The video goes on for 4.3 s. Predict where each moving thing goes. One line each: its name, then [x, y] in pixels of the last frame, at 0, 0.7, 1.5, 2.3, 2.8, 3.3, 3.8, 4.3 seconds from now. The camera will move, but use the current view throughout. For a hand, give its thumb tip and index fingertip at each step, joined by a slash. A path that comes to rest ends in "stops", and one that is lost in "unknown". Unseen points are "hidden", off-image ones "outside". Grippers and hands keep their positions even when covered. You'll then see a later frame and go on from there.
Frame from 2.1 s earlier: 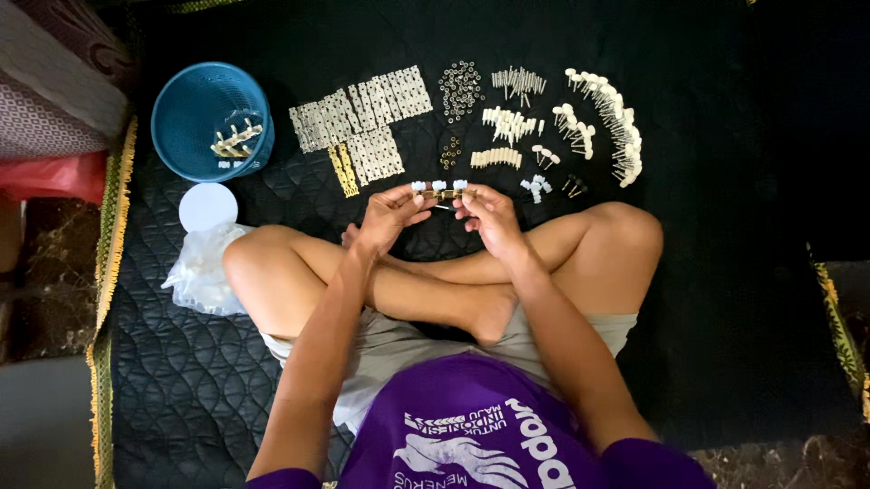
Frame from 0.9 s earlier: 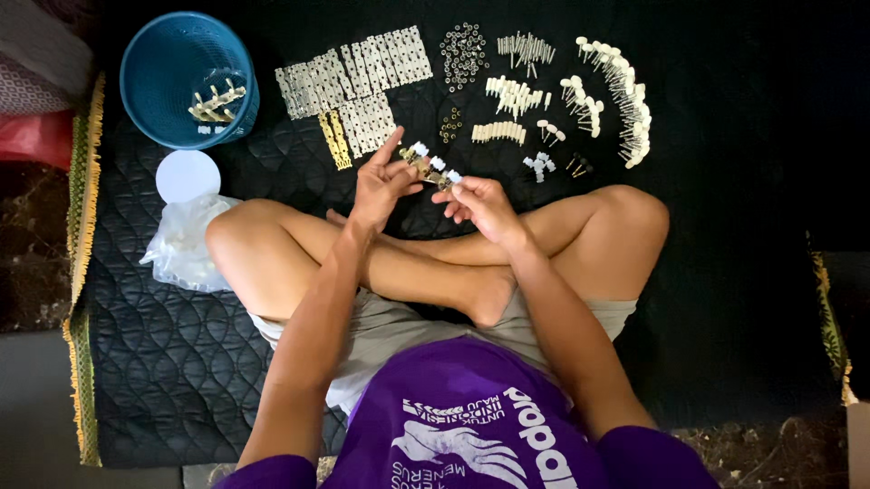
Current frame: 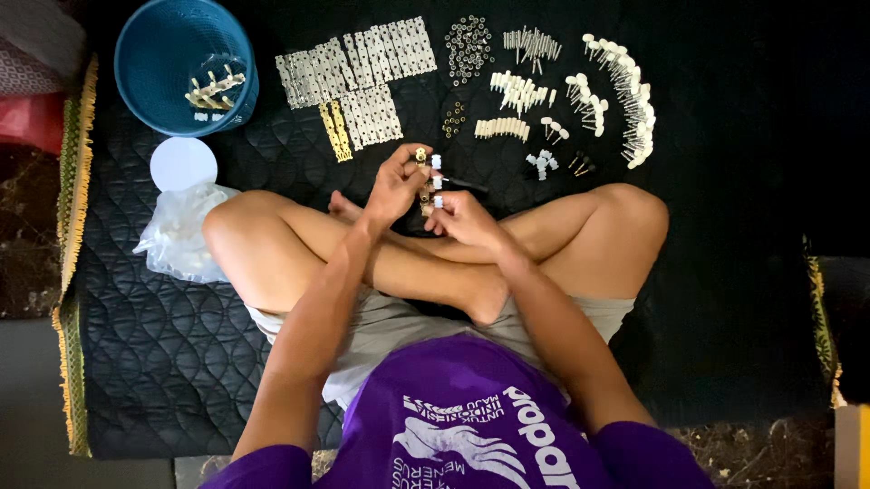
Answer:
gold guitar tuner assembly with white knobs: [428, 182] [406, 173] [399, 158] [401, 161] [405, 162] [406, 160] [414, 169] [415, 170]
black-handled screwdriver: [459, 183] [463, 187] [455, 143] [430, 169] [431, 170] [433, 179] [440, 172] [442, 170]
left hand: [426, 171]/[430, 151] [400, 160]/[405, 140] [391, 148]/[392, 124] [401, 152]/[402, 135] [405, 153]/[406, 137] [402, 159]/[415, 142] [408, 163]/[418, 144] [412, 167]/[422, 148]
right hand: [426, 209]/[427, 221] [467, 202]/[468, 185] [455, 161]/[454, 146] [428, 181]/[428, 177] [428, 178]/[429, 175] [430, 179]/[420, 191] [432, 182]/[434, 163] [437, 174]/[443, 174]

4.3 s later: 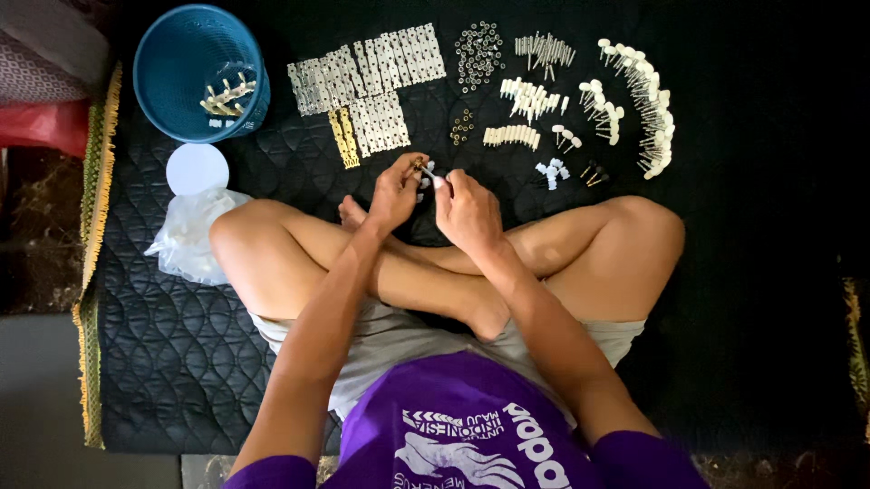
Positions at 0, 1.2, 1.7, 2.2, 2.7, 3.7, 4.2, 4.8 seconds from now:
gold guitar tuner assembly with white knobs: [420, 179] [422, 181] [422, 182] [423, 183] [423, 184] [421, 181] [411, 163] [413, 167]
left hand: [417, 176]/[427, 157] [417, 174]/[426, 154] [418, 176]/[427, 156] [420, 178]/[425, 157] [422, 177]/[429, 158] [415, 161]/[428, 156] [401, 158]/[411, 145] [406, 158]/[417, 146]

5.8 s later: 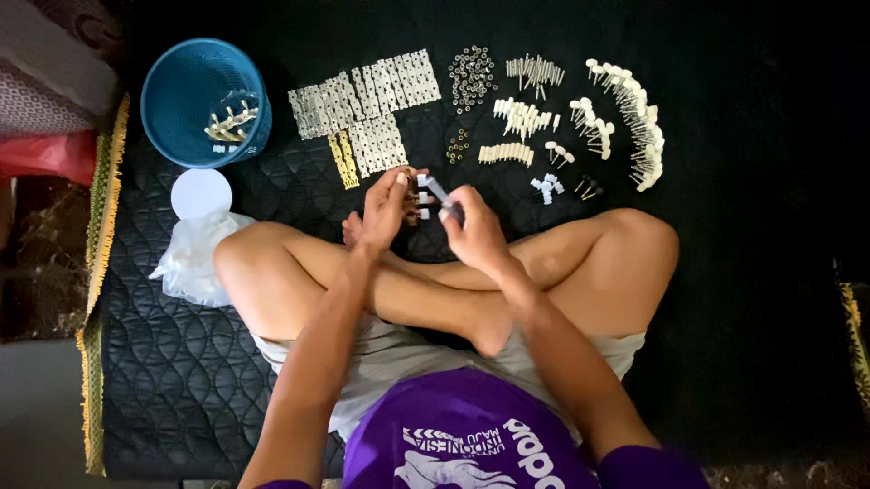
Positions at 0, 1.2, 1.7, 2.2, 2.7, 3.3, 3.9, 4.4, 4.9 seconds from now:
gold guitar tuner assembly with white knobs: [415, 197] [422, 208] [427, 205] [426, 197] [425, 204] [425, 231] [419, 236] [422, 218] [424, 215]
black-handled screwdriver: [446, 201] [542, 160] [584, 102] [537, 91] [458, 154] [449, 204] [453, 201] [475, 168] [465, 166]
left hand: [403, 175]/[419, 171] [411, 181]/[425, 181] [421, 176]/[435, 184] [421, 168]/[435, 178] [424, 173]/[437, 179] [434, 197]/[442, 201] [438, 217]/[438, 211] [428, 210]/[435, 200] [426, 216]/[438, 195]
right hand: [443, 214]/[449, 202] [512, 156]/[516, 150] [555, 102]/[559, 102] [535, 101]/[531, 108] [453, 160]/[441, 157] [440, 206]/[437, 204] [436, 207]/[432, 203] [463, 172]/[462, 167] [458, 164]/[457, 162]

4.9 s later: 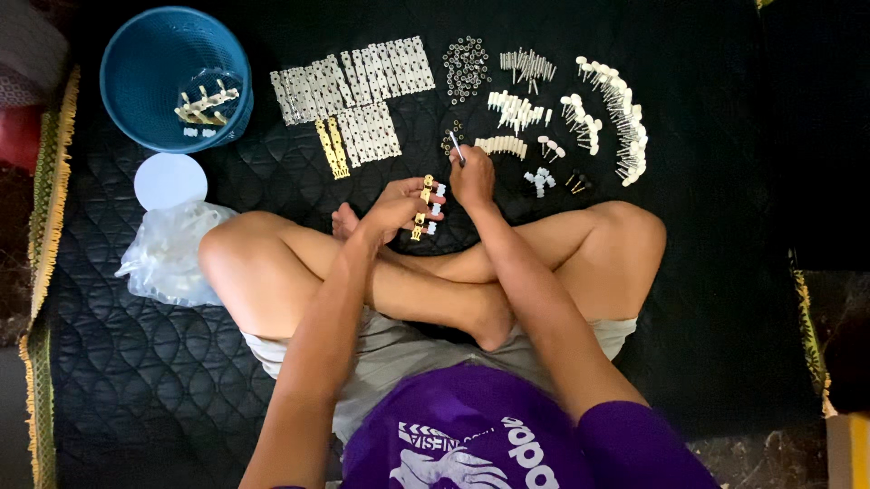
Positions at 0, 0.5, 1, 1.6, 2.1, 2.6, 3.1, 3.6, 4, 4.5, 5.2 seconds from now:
gold guitar tuner assembly with white knobs: [424, 208] [422, 205] [426, 203] [424, 204] [422, 191] [420, 187] [423, 180] [420, 179] [407, 172] [400, 164] [399, 164]
black-handled screwdriver: [461, 159] [474, 166] [462, 183] [512, 156] [560, 165] [550, 166] [546, 167] [541, 168] [554, 160] [456, 183] [432, 192]
left hand: [427, 209]/[438, 187] [425, 201]/[434, 182] [433, 195]/[438, 178] [431, 192]/[431, 182] [433, 198]/[429, 181] [428, 190]/[424, 175] [434, 187]/[428, 167] [428, 195]/[425, 164] [414, 182]/[412, 159] [404, 172]/[402, 151] [408, 173]/[400, 151]
right hand: [454, 157]/[453, 155] [455, 156]/[456, 165] [434, 183]/[435, 179] [492, 151]/[488, 147] [548, 165]/[543, 162] [545, 173]/[542, 173] [543, 175]/[545, 178] [535, 178]/[540, 176] [546, 167]/[556, 166] [452, 192]/[459, 174] [435, 199]/[432, 186]

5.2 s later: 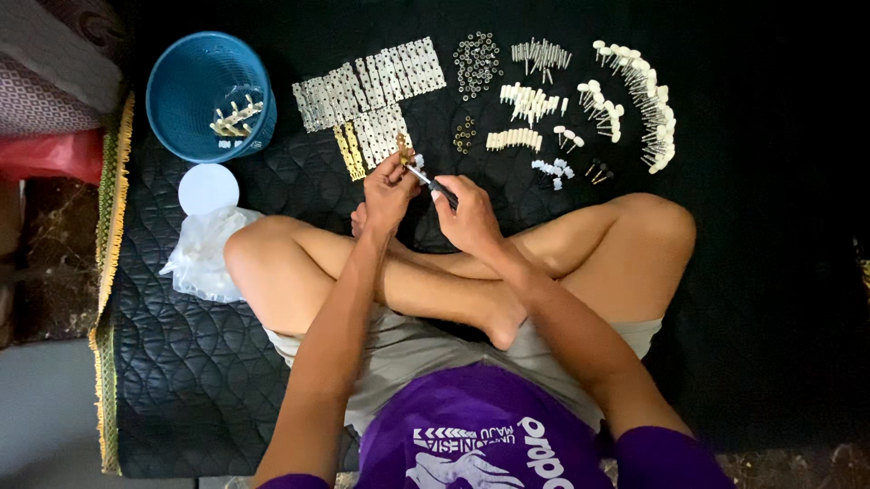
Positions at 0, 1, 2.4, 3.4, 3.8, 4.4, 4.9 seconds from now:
right hand: [438, 193]/[435, 180] [442, 188]/[428, 202] [444, 189]/[445, 187] [443, 197]/[436, 186] [448, 194]/[444, 185] [443, 199]/[441, 185] [446, 194]/[447, 181]

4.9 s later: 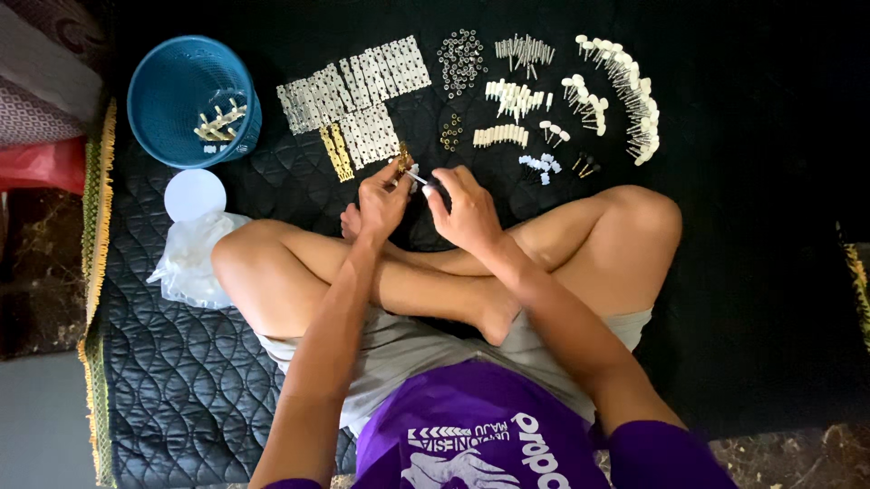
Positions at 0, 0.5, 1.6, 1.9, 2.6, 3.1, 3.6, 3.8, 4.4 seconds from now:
gold guitar tuner assembly with white knobs: [405, 166] [405, 165] [404, 164] [405, 164] [409, 165] [408, 164] [409, 164] [406, 164] [423, 192]
black-handled screwdriver: [428, 187] [431, 185] [433, 184] [432, 186] [437, 181] [431, 185] [433, 180] [432, 181] [464, 177]
left hand: [408, 173]/[404, 158] [411, 172]/[403, 156] [407, 174]/[402, 156] [409, 175]/[403, 155] [402, 173]/[406, 158] [404, 170]/[409, 156] [403, 167]/[410, 157] [399, 164]/[405, 155] [418, 182]/[435, 181]

